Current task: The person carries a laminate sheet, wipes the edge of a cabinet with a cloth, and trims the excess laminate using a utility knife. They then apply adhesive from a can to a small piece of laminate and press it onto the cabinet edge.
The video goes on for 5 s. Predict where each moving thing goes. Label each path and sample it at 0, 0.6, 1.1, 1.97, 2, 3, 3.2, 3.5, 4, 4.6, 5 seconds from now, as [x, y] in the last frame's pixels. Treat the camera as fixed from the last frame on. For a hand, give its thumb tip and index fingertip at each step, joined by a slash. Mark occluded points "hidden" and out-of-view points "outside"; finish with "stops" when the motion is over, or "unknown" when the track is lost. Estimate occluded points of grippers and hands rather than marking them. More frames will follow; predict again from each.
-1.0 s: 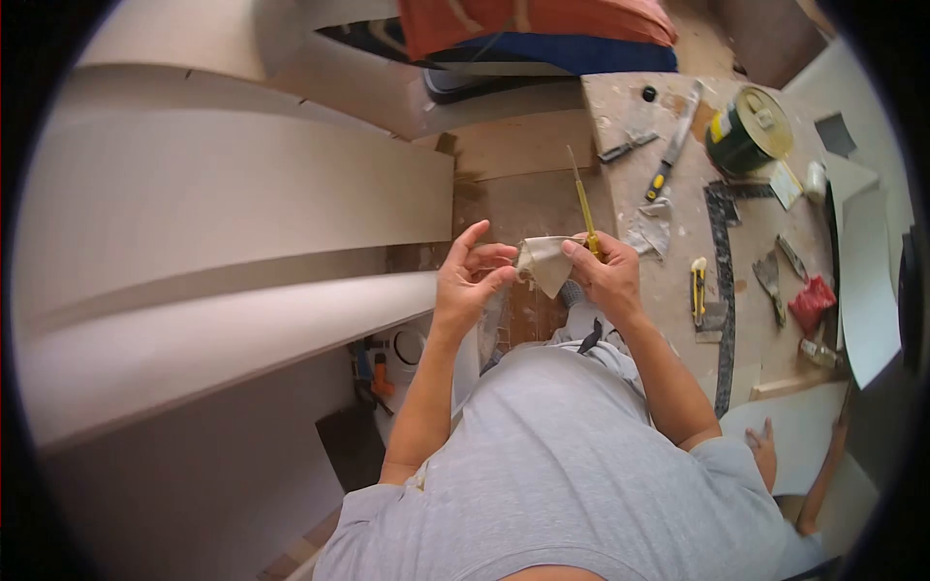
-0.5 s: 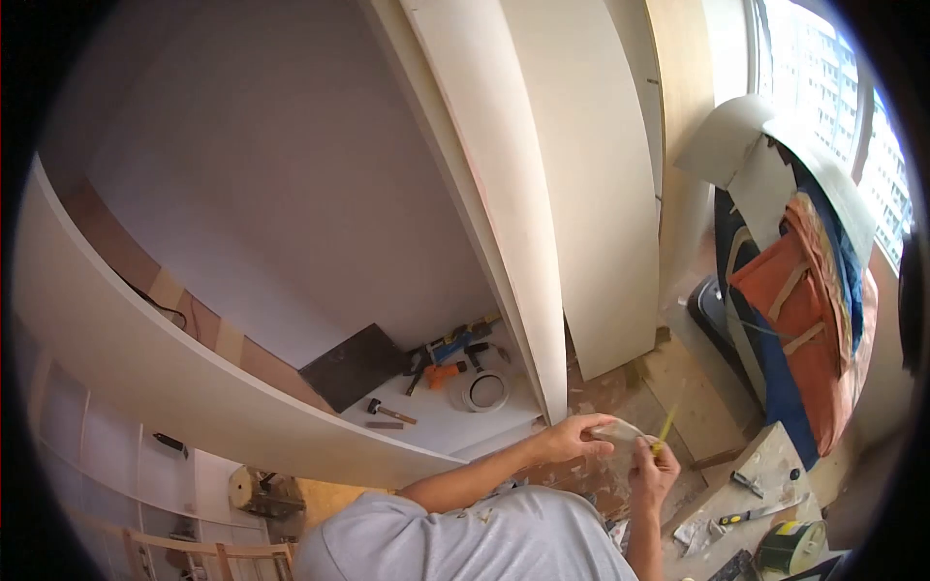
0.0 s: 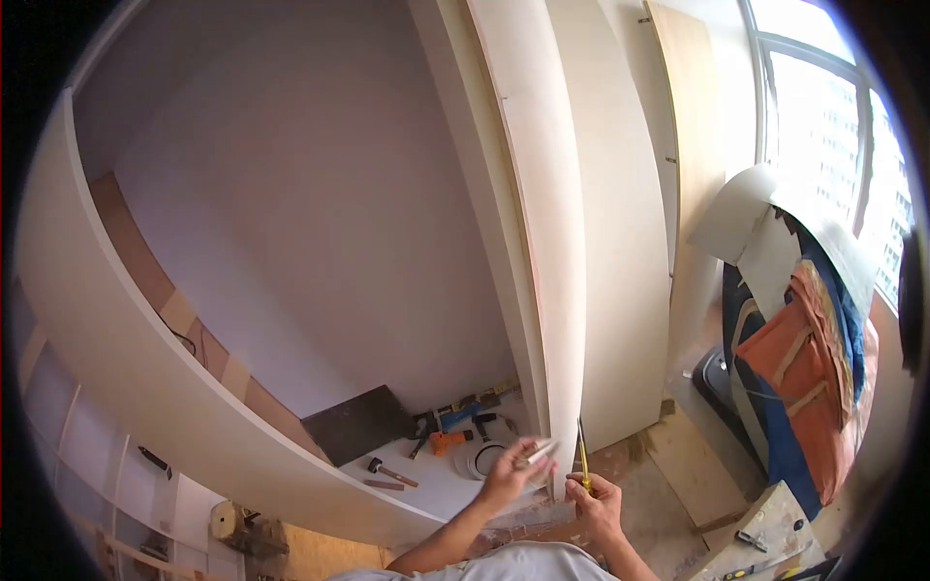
off-white cloth rag: [539, 452] [435, 221] outside [424, 7] [424, 6] [428, 5] [430, 10] [441, 53] [480, 188] [456, 297] [425, 113]
thin yellow screwdriver: [583, 459] [617, 449] [627, 447] [497, 49] [497, 47] [476, 28] [473, 31] [493, 80] [521, 199] [551, 415] [572, 428]
left hand: [544, 453]/[547, 433] [461, 184]/[454, 190] outside [446, 5]/outside [446, 5]/outside [442, 1]/outside [448, 1]/outside [463, 40]/[466, 27] [498, 152]/[501, 139] [487, 284]/[480, 269] [462, 93]/[458, 106]
right hand: [571, 478]/[568, 477] [600, 465]/[597, 464] [611, 465]/[608, 465] [548, 123]/[526, 78] [547, 120]/[526, 77] [527, 113]/[514, 60] [527, 117]/[498, 55] [531, 166]/[512, 104] [548, 281]/[535, 214] [564, 461]/[562, 424] [581, 468]/[580, 439]

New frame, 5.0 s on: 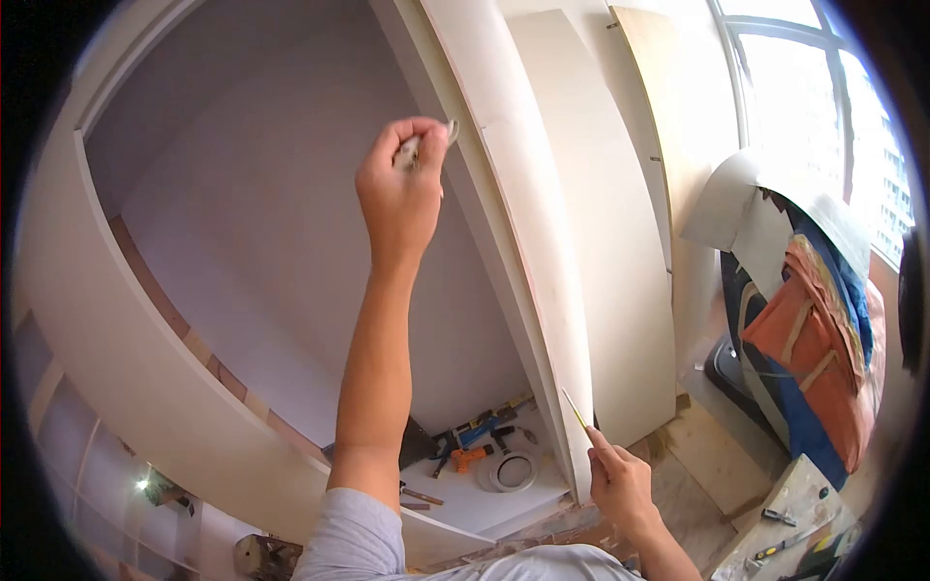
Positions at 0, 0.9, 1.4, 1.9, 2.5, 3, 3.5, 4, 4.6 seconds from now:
off-white cloth rag: [416, 148] [507, 299] [544, 442] [557, 502] [697, 555] [744, 571] [744, 571] [756, 569] [747, 567]
thin yellow screwdriver: [580, 418] [622, 403] [652, 418] [679, 500] [723, 577] outside [747, 579] outside [751, 576]
left hand: [444, 128]/[443, 138] [512, 267]/[513, 258] [537, 484]/[535, 481] [560, 499]/[567, 495] [699, 543]/[699, 545] [719, 527]/[705, 536] [699, 532]/[694, 535] [683, 532]/[678, 536] [694, 532]/[689, 535]
right hand: [593, 455]/[589, 428] [635, 428]/[632, 405] [659, 445]/[660, 421] [666, 499]/[667, 500] [716, 563]/[721, 558] outside [739, 577]/outside [754, 579]/outside [749, 572]/[750, 573]

